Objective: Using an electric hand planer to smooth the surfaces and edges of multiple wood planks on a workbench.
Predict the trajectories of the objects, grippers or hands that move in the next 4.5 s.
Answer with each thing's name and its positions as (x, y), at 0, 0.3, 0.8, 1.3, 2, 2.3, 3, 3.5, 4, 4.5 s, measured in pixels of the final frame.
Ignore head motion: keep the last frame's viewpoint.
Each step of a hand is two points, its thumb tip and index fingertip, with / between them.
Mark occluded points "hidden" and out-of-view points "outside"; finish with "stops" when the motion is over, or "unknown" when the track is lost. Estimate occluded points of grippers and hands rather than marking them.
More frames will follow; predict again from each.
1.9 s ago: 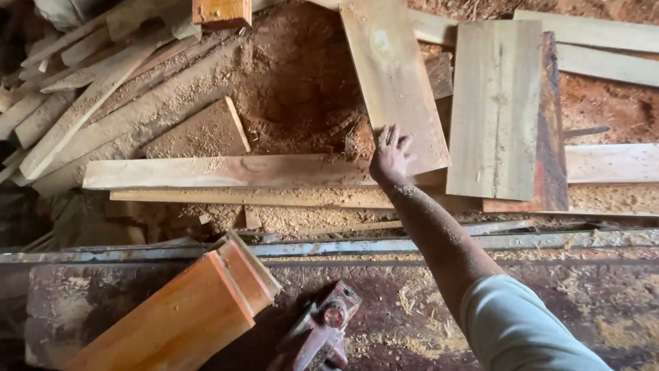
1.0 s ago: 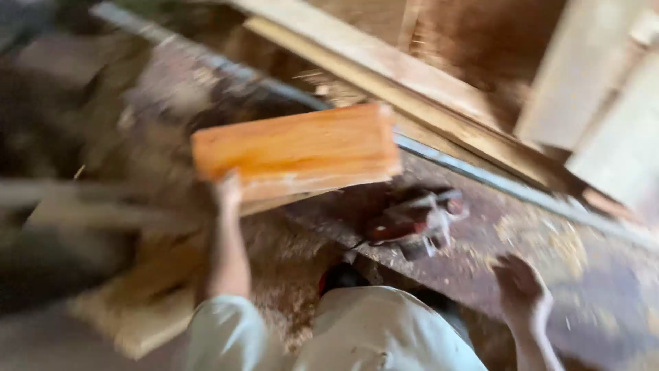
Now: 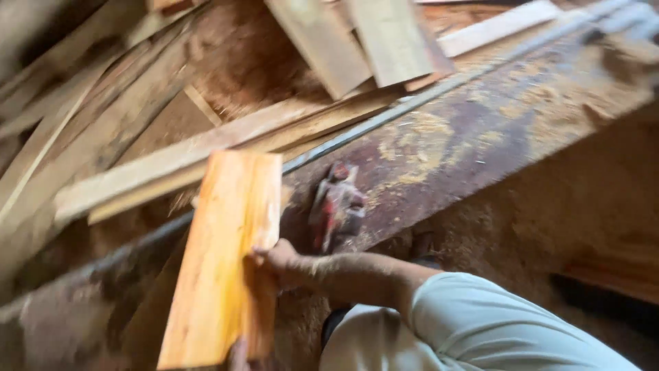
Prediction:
red electric hand planer: (338, 206) (338, 206) (338, 206) (338, 203) (415, 210) (422, 220) (492, 148) (580, 66) (549, 96) (452, 207)
orange wood plank: (224, 260) (294, 168) (482, 151) (485, 151) (469, 155) (465, 149) (502, 118) (475, 149) (454, 172) (498, 134)
left hand: (284, 253)/(269, 244) (347, 199)/(336, 182) (427, 221)/(438, 201) (338, 216)/(327, 209) (416, 239)/(409, 227) (417, 250)/(412, 245) (496, 167)/(492, 158) (604, 42)/(604, 51) (558, 97)/(554, 93) (439, 238)/(443, 232)
right hand: (253, 248)/(256, 255) (327, 181)/(319, 185) (414, 244)/(441, 200) (417, 208)/(460, 189) (418, 199)/(439, 184) (418, 203)/(414, 202) (419, 194)/(423, 188) (448, 202)/(454, 187) (438, 198)/(455, 185) (455, 198)/(433, 181)

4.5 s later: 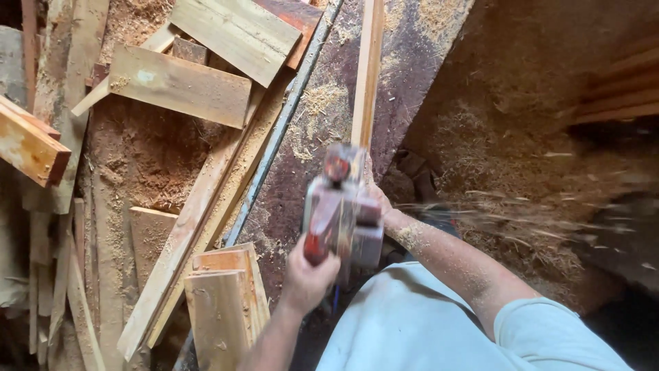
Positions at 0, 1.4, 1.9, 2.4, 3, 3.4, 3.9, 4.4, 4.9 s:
red electric hand planer: (343, 211) (282, 239) (275, 238) (275, 238) (275, 238) (287, 252) (287, 249) (272, 265) (323, 257)
orange wood plank: (368, 77) (348, 116) (330, 142) (398, 29) (373, 103) (376, 99) (366, 111) (325, 143) (341, 132)
left hand: (333, 266)/(336, 256) (285, 266)/(281, 262) (271, 253)/(244, 245) (362, 121)/(351, 114) (367, 122)/(356, 108) (273, 257)/(260, 249) (290, 273)/(286, 271) (277, 288)/(270, 287) (328, 314)/(318, 310)
right hand: (369, 172)/(335, 174) (393, 165)/(401, 167) (406, 172)/(408, 173) (467, 115)/(487, 72) (386, 216)/(397, 193) (391, 128)/(386, 123) (366, 125)/(367, 121) (333, 218)/(346, 176) (349, 207)/(351, 187)

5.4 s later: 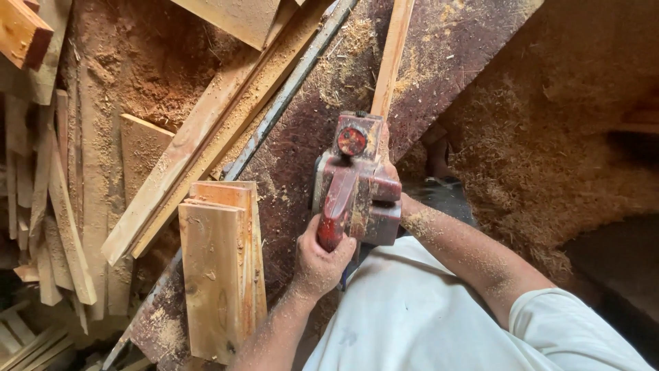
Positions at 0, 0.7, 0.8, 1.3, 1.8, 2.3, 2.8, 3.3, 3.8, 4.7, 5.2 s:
red electric hand planer: (355, 183) outside outside (298, 7) (294, 179) (303, 183) (304, 183) (283, 174) (290, 187) stops
orange wood plank: (392, 62) (390, 90) (390, 69) (410, 44) (395, 50) outside outside (181, 21) stops
tan plank with dark knot: (212, 283) (212, 283) (212, 283) (212, 283) (212, 283) (212, 283) (212, 283) (212, 283) (191, 307) (111, 356) (314, 163)
left hand: (351, 241)/(339, 237) outside outside (300, 34)/(301, 39) (293, 204)/(293, 208) (300, 213)/(291, 205) (287, 205)/(290, 203) (269, 204)/(251, 200) (222, 334)/(223, 348) (264, 355)/(258, 342) (335, 231)/(324, 224)
right hand: (375, 166)/(375, 149) (378, 153)/(379, 131) (369, 162)/(374, 136) (433, 158)/(423, 120) (455, 104)/(445, 107) (391, 48)/(390, 38) (210, 44)/(212, 32) (279, 98)/(261, 92) (276, 211)/(277, 213) (196, 259)/(220, 245) (353, 150)/(363, 129)

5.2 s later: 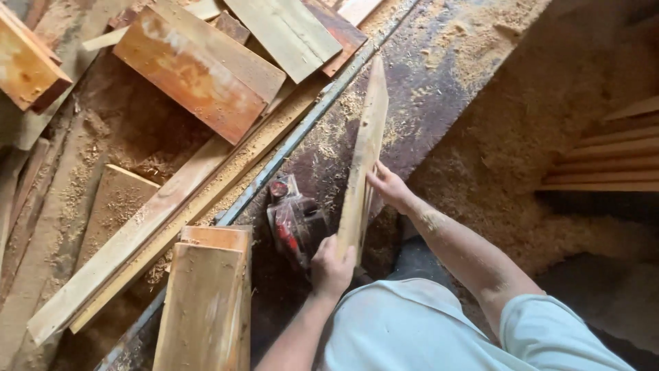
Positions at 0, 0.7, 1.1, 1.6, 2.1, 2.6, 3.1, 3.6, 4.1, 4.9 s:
red electric hand planer: (295, 222) (296, 220) (318, 215) (367, 226) (383, 157) (417, 37) (401, 86) (369, 234) (379, 173) (413, 17)
tan plank with dark knot: (364, 160) (386, 136) (381, 145) (386, 126) (395, 95) (373, 149) (380, 135) (386, 124) (387, 103) (387, 123)
left hand: (351, 250)/(340, 246) (306, 244)/(294, 243) (321, 238)/(315, 235) (366, 268)/(359, 269) (385, 187)/(380, 183) (429, 37)/(427, 38) (407, 57)/(408, 88) (364, 258)/(366, 273) (376, 178)/(384, 202) outside
right hand: (366, 177)/(370, 164) (356, 212)/(384, 168) (356, 211)/(383, 168) (377, 181)/(390, 166) (360, 202)/(376, 174) (360, 205)/(376, 175) (381, 176)/(373, 172) (387, 170)/(382, 165) (356, 206)/(362, 194) (388, 162)/(384, 166)

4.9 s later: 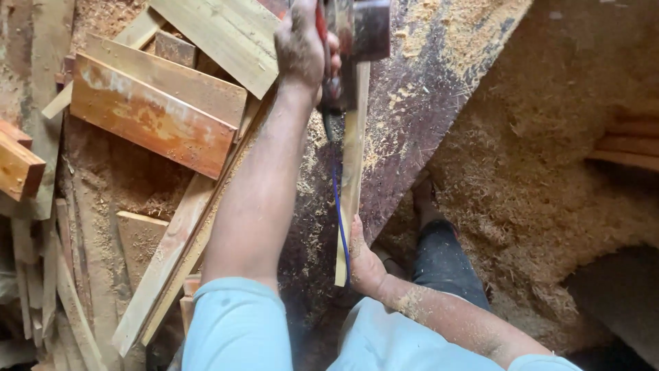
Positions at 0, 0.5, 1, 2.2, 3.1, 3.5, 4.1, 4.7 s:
red electric hand planer: (350, 31) (276, 249) (268, 282) (280, 279) stops
tan plank with dark knot: (353, 160) (408, 150) (346, 141) (149, 143) stops
tan wood plank: (187, 314) (187, 314) (187, 314) (187, 314) outside outside (296, 299) (332, 255)
left hand: outside/(326, 24) (251, 256)/(270, 265) (251, 313)/(269, 312) (228, 334)/(220, 332) outside outside (328, 339)/(315, 325) (320, 308)/(303, 293)
right hand: (346, 236)/(350, 223) (429, 215)/(425, 221) (378, 195)/(387, 211) (242, 220)/(248, 207) outside outside/(235, 370) (338, 354)/(348, 273) (334, 315)/(362, 255)

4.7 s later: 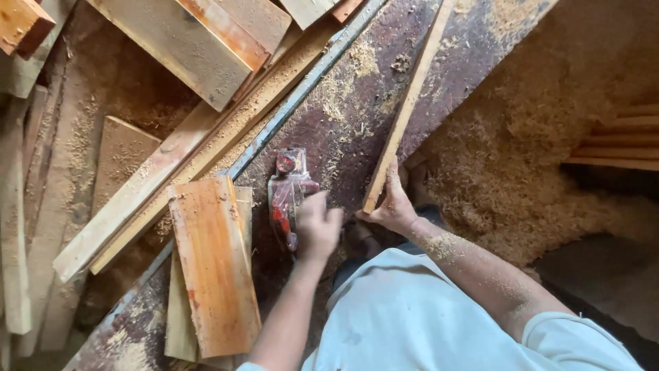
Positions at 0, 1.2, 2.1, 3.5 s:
red electric hand planer: (290, 198) (366, 194) outside (329, 234)
tan wood plank: (408, 103) (410, 80) (390, 109) (409, 81)
left hand: (338, 213)/(329, 192) (363, 237)/(357, 234) outside (321, 276)/(317, 271)
right hand: (357, 216)/(398, 158) (376, 158)/(404, 130) (378, 160)/(403, 130) (368, 169)/(398, 124)

